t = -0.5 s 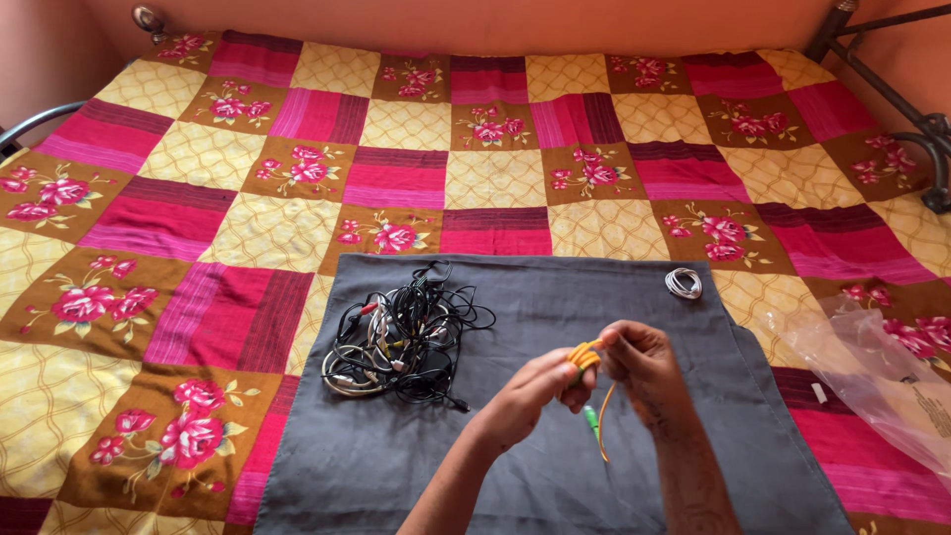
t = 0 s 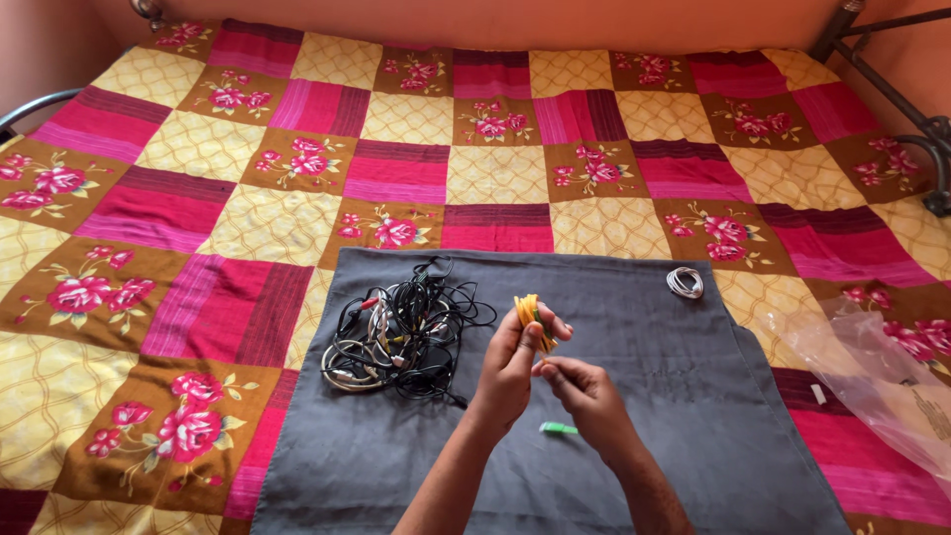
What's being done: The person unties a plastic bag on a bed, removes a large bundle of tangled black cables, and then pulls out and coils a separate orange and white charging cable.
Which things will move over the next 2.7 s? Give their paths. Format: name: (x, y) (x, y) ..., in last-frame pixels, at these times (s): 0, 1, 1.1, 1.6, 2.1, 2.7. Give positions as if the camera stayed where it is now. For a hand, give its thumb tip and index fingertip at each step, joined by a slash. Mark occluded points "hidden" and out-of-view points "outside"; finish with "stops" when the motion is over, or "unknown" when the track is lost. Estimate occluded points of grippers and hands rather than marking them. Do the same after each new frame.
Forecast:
coiled orange cable with green connector: (532, 324) (573, 362) (557, 355) (570, 359) (577, 372) (558, 354)
left hand: (538, 320)/(553, 317) (548, 359)/(558, 379) (528, 341)/(542, 361) (540, 341)/(552, 368) (549, 347)/(560, 376) (531, 334)/(543, 360)
right hand: (549, 371)/(535, 374) (607, 343)/(592, 347) (598, 351)/(584, 361) (614, 330)/(602, 327) (589, 338)/(570, 339) (576, 364)/(559, 341)

